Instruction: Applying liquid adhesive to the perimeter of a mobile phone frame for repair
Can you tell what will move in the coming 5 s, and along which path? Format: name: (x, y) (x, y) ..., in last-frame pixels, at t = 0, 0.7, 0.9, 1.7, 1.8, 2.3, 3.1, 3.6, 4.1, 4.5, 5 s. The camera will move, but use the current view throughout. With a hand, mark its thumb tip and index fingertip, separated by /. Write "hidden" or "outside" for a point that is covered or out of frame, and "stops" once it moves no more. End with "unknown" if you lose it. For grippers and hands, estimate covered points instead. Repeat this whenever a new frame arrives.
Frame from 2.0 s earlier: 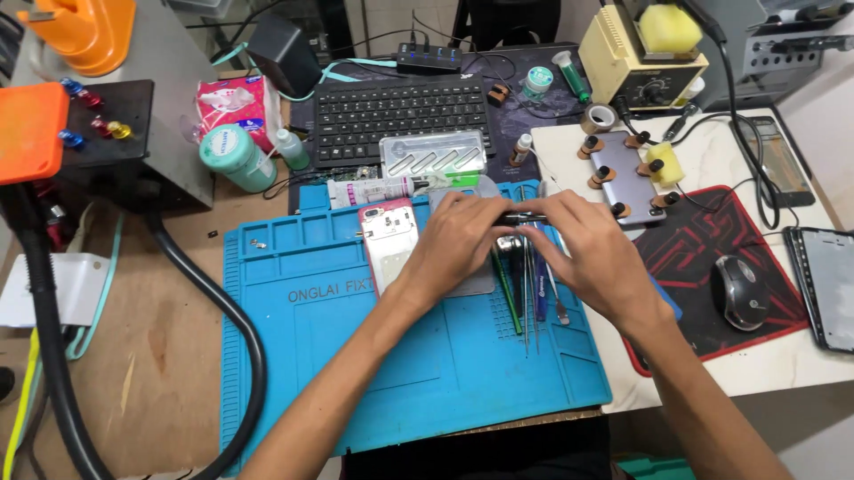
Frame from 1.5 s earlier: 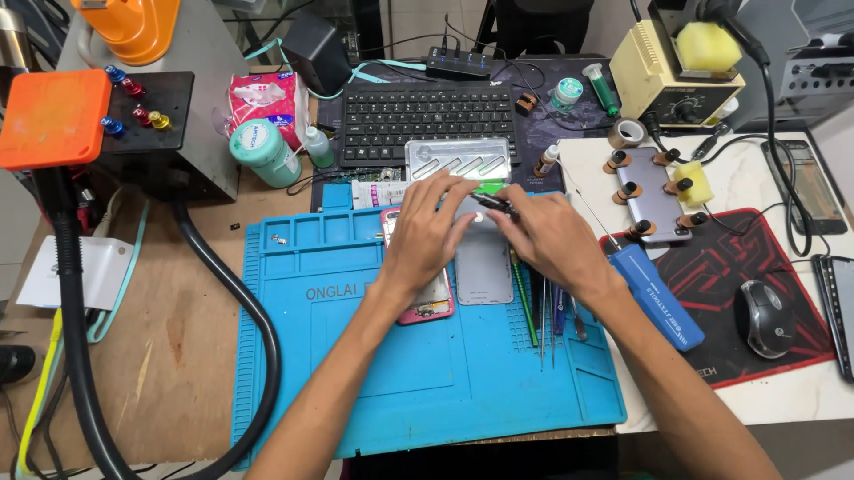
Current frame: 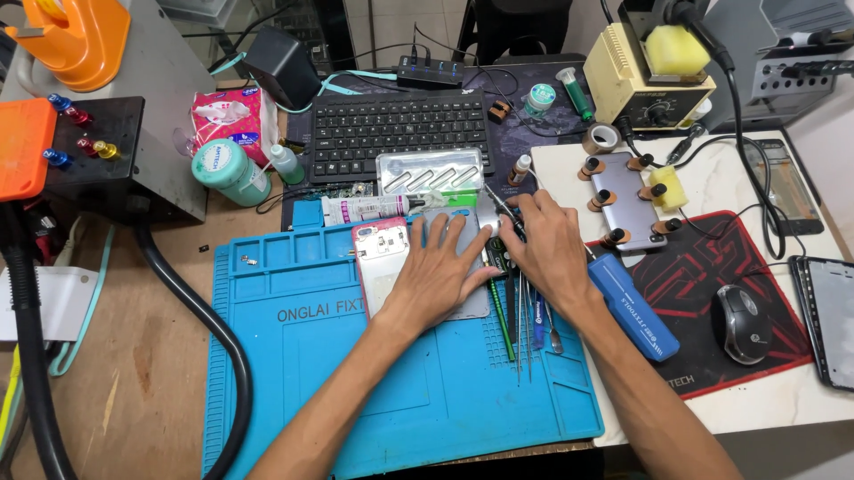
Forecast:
white and purple glue tube: (366, 208) (366, 208) (366, 208) (370, 207) (370, 207) (389, 196) (447, 232) (458, 246) (456, 248) (456, 247) (451, 244)
small black glue cap: (418, 201) (418, 201) (418, 201) (413, 204) (411, 203) (406, 204) (395, 207) (409, 224) (410, 227) (406, 228) (400, 233)
left hand: (496, 272)/(487, 231) (489, 267)/(483, 232) (475, 257)/(468, 229) (351, 208)/(358, 198) (352, 209)/(359, 199) (387, 219)/(371, 189) (427, 239)/(405, 201) (408, 223)/(411, 246) (408, 222)/(408, 257) (403, 218)/(398, 248) (397, 211)/(383, 263)
right hand: (504, 218)/(509, 203) (513, 204)/(524, 192) (518, 189)/(541, 162) (430, 213)/(427, 205) (421, 210)/(418, 199) (400, 196)/(402, 192) (430, 259)/(429, 210) (447, 257)/(447, 234) (441, 260)/(445, 236) (439, 260)/(446, 232) (442, 260)/(445, 228)

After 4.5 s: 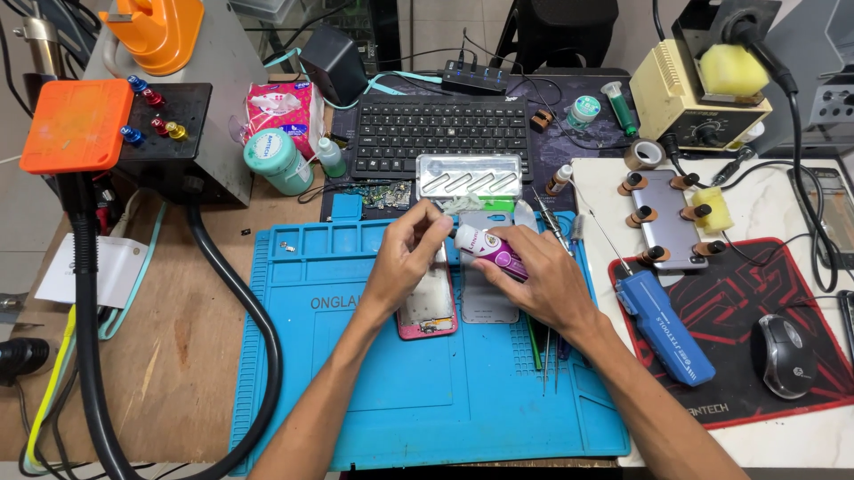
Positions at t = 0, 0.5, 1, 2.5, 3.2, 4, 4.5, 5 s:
white and purple glue tube: (492, 251) (486, 247) (487, 243) (497, 242) (500, 259) (506, 247) (441, 215) (446, 218)
blue electric rotary tool: (666, 327) (666, 327) (666, 327) (666, 327) (666, 327) (637, 298) (558, 245) (559, 260)
left hand: (449, 217)/(441, 245) (444, 210)/(425, 259) (442, 210)/(425, 257) (474, 247)/(470, 226) (524, 266)/(518, 252) (524, 257)/(524, 231) (456, 216)/(444, 190) (459, 224)/(450, 189)
right hand: (479, 262)/(487, 235) (480, 262)/(486, 230) (493, 256)/(493, 227) (479, 256)/(493, 229) (545, 268)/(544, 250) (607, 299)/(646, 266) (536, 258)/(552, 211) (538, 273)/(553, 232)

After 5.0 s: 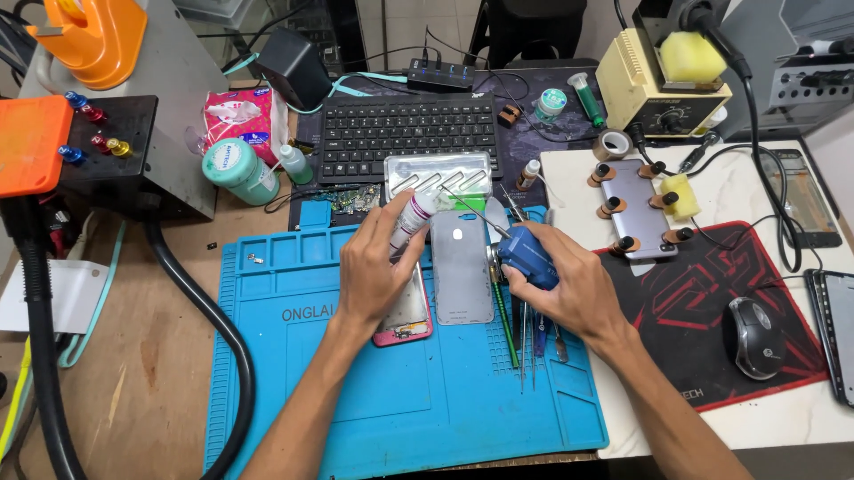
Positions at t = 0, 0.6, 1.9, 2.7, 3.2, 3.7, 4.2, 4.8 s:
white and purple glue tube: (410, 223) (414, 223) (407, 227) (416, 254) (416, 246) stops
left hand: (423, 228)/(412, 192) (425, 229)/(416, 196) (425, 230)/(416, 192) (421, 242)/(441, 205) stops

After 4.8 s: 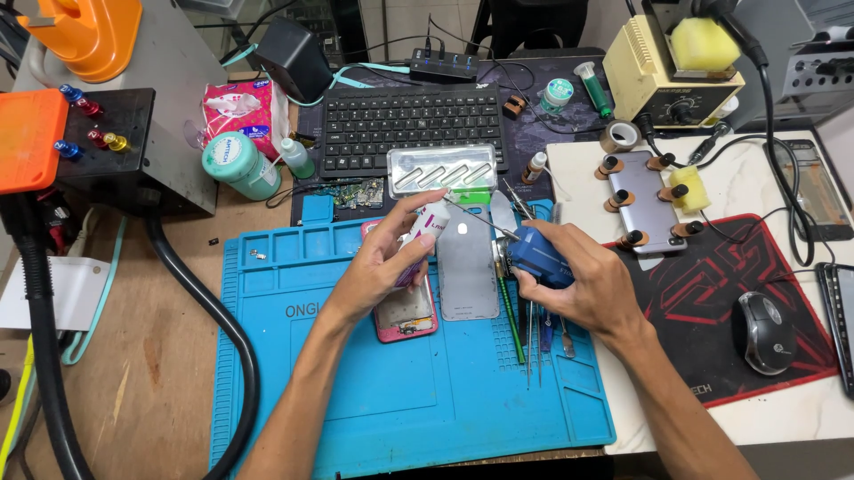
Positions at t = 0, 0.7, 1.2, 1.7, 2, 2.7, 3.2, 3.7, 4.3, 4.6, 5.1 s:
white and purple glue tube: (420, 240) (413, 257) (415, 254) (414, 248) (416, 254) (417, 247) (423, 237) (420, 241) (423, 247) (419, 250) (421, 254)
left hand: (430, 236)/(444, 193) (415, 231)/(444, 200) (438, 252)/(429, 223) (411, 219)/(449, 211) (415, 222)/(457, 210) (419, 227)/(446, 209) (436, 236)/(438, 197) (440, 240)/(437, 198) (438, 242)/(441, 205) (418, 220)/(452, 208) (421, 225)/(452, 215)

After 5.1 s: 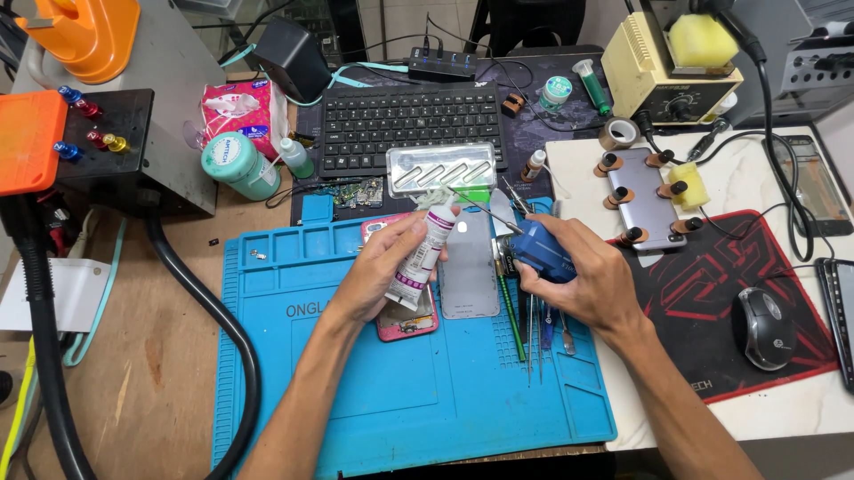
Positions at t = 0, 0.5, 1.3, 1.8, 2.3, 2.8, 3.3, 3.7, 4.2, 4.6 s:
white and purple glue tube: (420, 255) (412, 254) (413, 255) (409, 254) (409, 251) (408, 254) (407, 254) (421, 259) (426, 257) (472, 271)
blue electric rotary tool: (544, 252) (545, 253) (537, 254) (541, 253) (538, 257) (536, 261) (539, 258) (543, 257) (553, 250) (624, 274)
left hand: (420, 226)/(451, 216) (408, 215)/(449, 209) (409, 216)/(450, 210) (417, 229)/(452, 209) (414, 221)/(455, 218) (412, 219)/(455, 226) (414, 219)/(457, 224) (440, 240)/(451, 208) (436, 231)/(455, 220) (474, 253)/(497, 245)
right hand: (515, 268)/(530, 218) (515, 268)/(531, 219) (510, 271)/(525, 221) (515, 270)/(530, 221) (511, 276)/(524, 224) (508, 280)/(519, 225) (513, 274)/(524, 222) (516, 272)/(530, 223) (525, 260)/(541, 215) (579, 267)/(618, 239)

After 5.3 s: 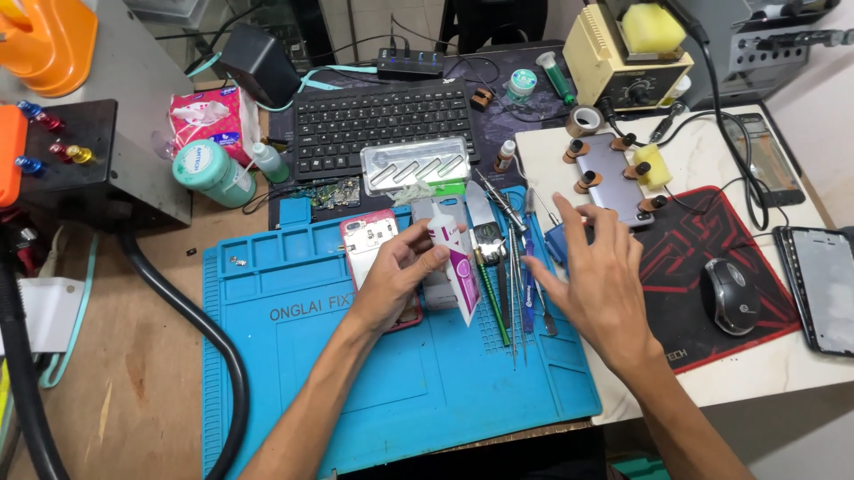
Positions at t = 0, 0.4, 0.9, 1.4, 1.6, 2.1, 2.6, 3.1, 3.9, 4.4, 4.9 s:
white and purple glue tube: (455, 261) (442, 265) (438, 251) (443, 248) (443, 247) (455, 234) (474, 213) (501, 286) (505, 310) (503, 303) (505, 216)
pink phone without back cover: (374, 257) (374, 257) (374, 257) (374, 257) (374, 274) (387, 269) (390, 270) (401, 227) (379, 226) (382, 233) (392, 289)
left hand: (454, 243)/(464, 221) (410, 230)/(431, 211) (411, 222)/(411, 239) (373, 224)/(351, 218) (371, 225)/(352, 218) (378, 226)/(366, 194) (399, 232)/(393, 214) (399, 260)/(394, 247) (384, 278)/(414, 276) (396, 263)/(409, 262) (415, 236)/(435, 220)
right hand: (531, 260)/(561, 199) (430, 264)/(410, 218) (400, 252)/(396, 206) (409, 253)/(406, 222) (410, 255)/(406, 223) (419, 234)/(418, 205) (430, 226)/(446, 186) (449, 267)/(475, 275) (483, 310)/(483, 286) (465, 277)/(483, 300) (448, 230)/(478, 189)

